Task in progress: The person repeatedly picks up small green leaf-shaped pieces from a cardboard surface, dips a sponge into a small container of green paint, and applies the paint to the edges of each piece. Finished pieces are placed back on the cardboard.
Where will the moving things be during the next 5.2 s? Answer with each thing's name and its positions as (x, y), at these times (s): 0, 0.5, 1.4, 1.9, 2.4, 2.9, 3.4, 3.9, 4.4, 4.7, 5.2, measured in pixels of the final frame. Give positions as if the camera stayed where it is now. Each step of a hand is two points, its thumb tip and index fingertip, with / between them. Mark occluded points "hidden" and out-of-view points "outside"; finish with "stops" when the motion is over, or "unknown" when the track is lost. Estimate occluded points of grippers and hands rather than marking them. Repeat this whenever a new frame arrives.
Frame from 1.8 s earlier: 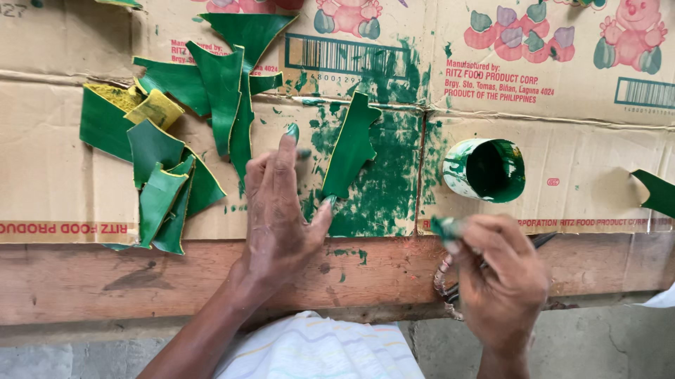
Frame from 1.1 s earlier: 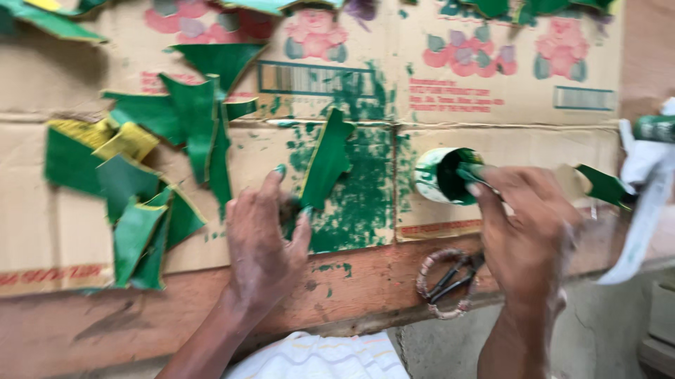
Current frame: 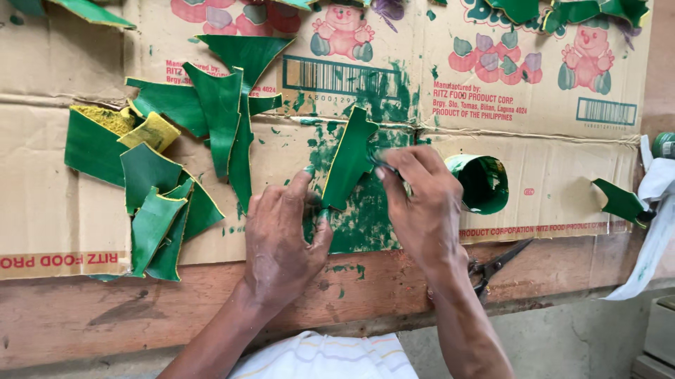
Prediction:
small paint-soaked green sponge: (379, 161) (345, 186) (355, 240) (355, 140) (341, 264) (360, 257) (364, 130) (324, 276) (363, 268) (380, 264) (547, 278)
long notched green piece: (351, 158) (351, 158) (351, 158) (351, 158) (351, 158) (351, 158) (351, 158) (351, 158) (351, 158) (363, 140) (461, 124)
left hand: (321, 221)/(307, 170) (316, 219)/(303, 167) (308, 220)/(302, 171) (313, 220)/(302, 172) (305, 216)/(303, 171) (301, 212)/(305, 174) (317, 218)/(308, 173) (292, 204)/(288, 170) (354, 199)/(324, 133) (360, 184)/(348, 110) (435, 160)/(469, 64)
right hand: (380, 167)/(379, 152) (353, 195)/(350, 185) (361, 248)/(357, 235) (359, 148)/(360, 134) (350, 279)/(351, 266) (366, 269)/(367, 254) (372, 139)/(371, 124) (336, 284)/(337, 277) (370, 276)/(375, 266) (385, 272)/(393, 260) (544, 284)/(577, 272)

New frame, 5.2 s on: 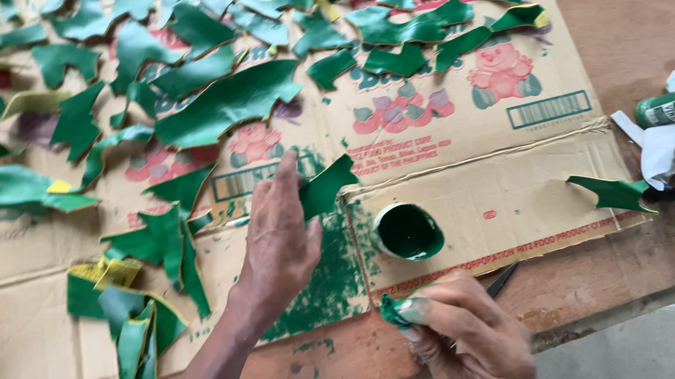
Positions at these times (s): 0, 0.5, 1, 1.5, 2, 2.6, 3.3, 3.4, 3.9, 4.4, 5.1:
small paint-soaked green sponge: (393, 311) (573, 182) (589, 179) (505, 244) (538, 295) (621, 283) (641, 344) (630, 375) (438, 355) (324, 304) (267, 223)
long notched green piece: (327, 186) (532, 97) (562, 46) (518, 52) stops
green piece with pointed prongs: (614, 194) (614, 194) (614, 194) (614, 194) (614, 194) (614, 194) (638, 242) (626, 244) (338, 258) (289, 271) (275, 268)
left hand: (313, 222)/(285, 152) (523, 110)/(554, 43) (542, 51)/(583, 21) (484, 216)/(528, 180) (511, 309)/(544, 269) (583, 224)/(615, 195) (622, 300)/(666, 272) (608, 306)/outside (320, 303)/(332, 261) (278, 293)/(281, 278) (279, 307)/(274, 271)
right hand: (402, 316)/(413, 299) (579, 195)/(598, 181) (591, 193)/(615, 177) (512, 260)/(533, 241) (541, 306)/(561, 292) (621, 290)/(648, 282) (630, 356)/outside outside (442, 363)/(458, 350) (326, 313)/(327, 297) (276, 227)/(271, 216)

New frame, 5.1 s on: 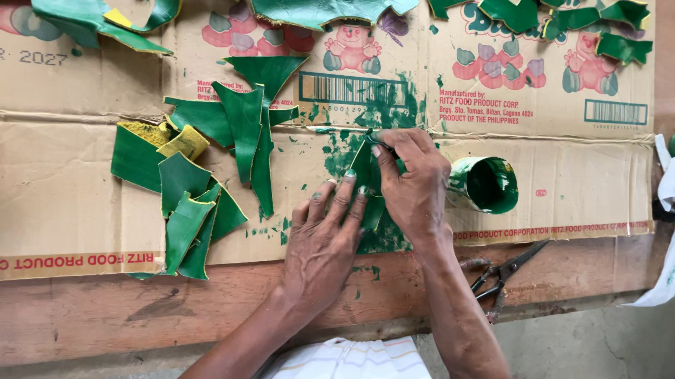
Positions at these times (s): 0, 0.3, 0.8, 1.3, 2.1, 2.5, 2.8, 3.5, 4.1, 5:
small paint-soaked green sponge: (372, 139) (364, 139) (351, 186) (342, 223) (352, 166) (336, 208) (329, 240) (400, 264) (402, 205) (369, 233)
green piece with pointed prongs: (367, 185) (367, 185) (367, 185) (356, 192) (346, 202) (346, 202) (356, 198) (366, 212) (367, 214) (361, 214)
left hand: (354, 230)/(359, 192) (356, 235)/(354, 208) (328, 217)/(339, 190) (332, 175)/(370, 137) (324, 234)/(312, 213) (297, 212)/(306, 186) (325, 168)/(373, 133) (344, 183)/(396, 181) (333, 212)/(362, 195) (318, 199)/(343, 196)
right hand: (379, 146)/(381, 133) (370, 149)/(370, 136) (363, 191)/(355, 180) (365, 233)/(348, 217) (359, 174)/(353, 165) (347, 213)/(338, 202) (361, 255)/(336, 233) (410, 272)/(405, 262) (406, 213)/(404, 201) (388, 245)/(376, 233)

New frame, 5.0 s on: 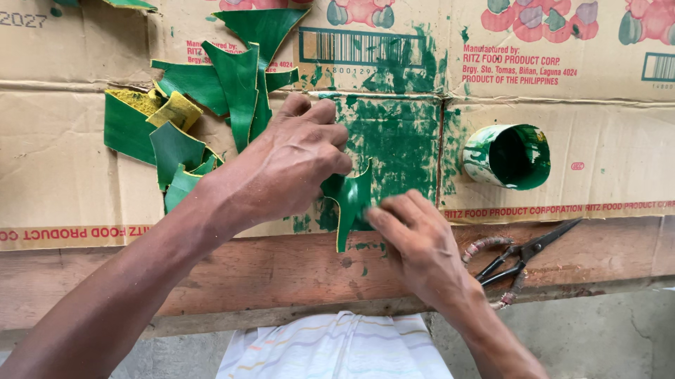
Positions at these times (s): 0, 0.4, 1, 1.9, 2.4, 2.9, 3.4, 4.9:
small paint-soaked green sponge: (364, 216) (349, 174) (371, 250) (545, 259) outside outside outside (534, 204)
green piece with pointed prongs: (351, 197) (335, 195) (343, 198) (496, 92) outside outside outside hidden
left hand: (307, 179)/(334, 176) (302, 183)/(332, 171) (307, 176)/(340, 170) (417, 124)/(444, 47) (636, 55)/(646, 24) outside/(663, 8) outside (494, 173)/(542, 116)
right hand: (384, 230)/(371, 217) (364, 185)/(356, 172) (394, 261)/(380, 246) (544, 266)/(572, 258) outside outside outside (538, 206)/(558, 202)

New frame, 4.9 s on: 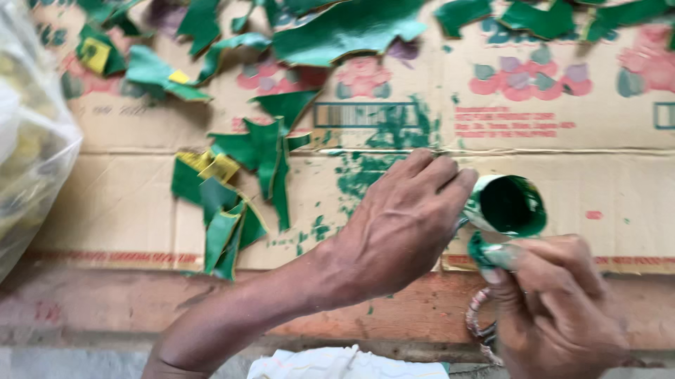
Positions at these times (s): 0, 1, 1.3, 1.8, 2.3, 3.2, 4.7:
small paint-soaked green sponge: (480, 251) (365, 272) (505, 237) (492, 205) (501, 213) (454, 219) (517, 217)
tapered triangular green piece: (265, 149) (331, 189) (400, 230) (373, 207) (364, 217) stops
left hand: (441, 221)/(469, 174) (322, 204)/(331, 190) (380, 214)/(412, 195) (365, 255)/(393, 224) (360, 249)/(383, 218) (349, 258)/(357, 220) (352, 256)/(361, 221)
right hand: (485, 253)/(500, 250) (373, 280)/(383, 267) (512, 250)/(516, 238) (497, 215)/(489, 206) (516, 220)/(511, 212) (463, 227)/(461, 206) (517, 226)/(521, 208)

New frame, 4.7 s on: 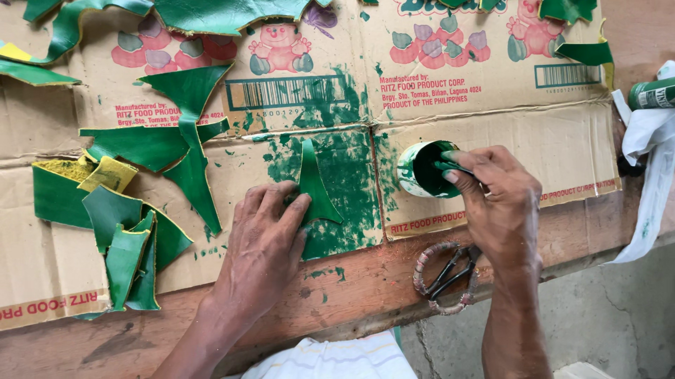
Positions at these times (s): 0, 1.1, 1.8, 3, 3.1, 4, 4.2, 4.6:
small paint-soaked green sponge: (447, 164) (461, 167) (459, 165) (468, 168) (464, 164) (303, 164) (312, 198) (307, 208)
left hand: (300, 236)/(304, 197) (298, 236)/(307, 198) (297, 235)/(306, 197) (299, 237)/(307, 199) (301, 236)/(309, 197) (292, 224)/(289, 205) (284, 231)/(281, 208) (288, 237)/(283, 214)
right hand: (448, 173)/(450, 155) (459, 175)/(466, 140) (458, 178)/(461, 150) (464, 170)/(469, 161) (472, 170)/(478, 158) (314, 166)/(304, 157) (324, 197)/(313, 191) (342, 216)/(336, 212)

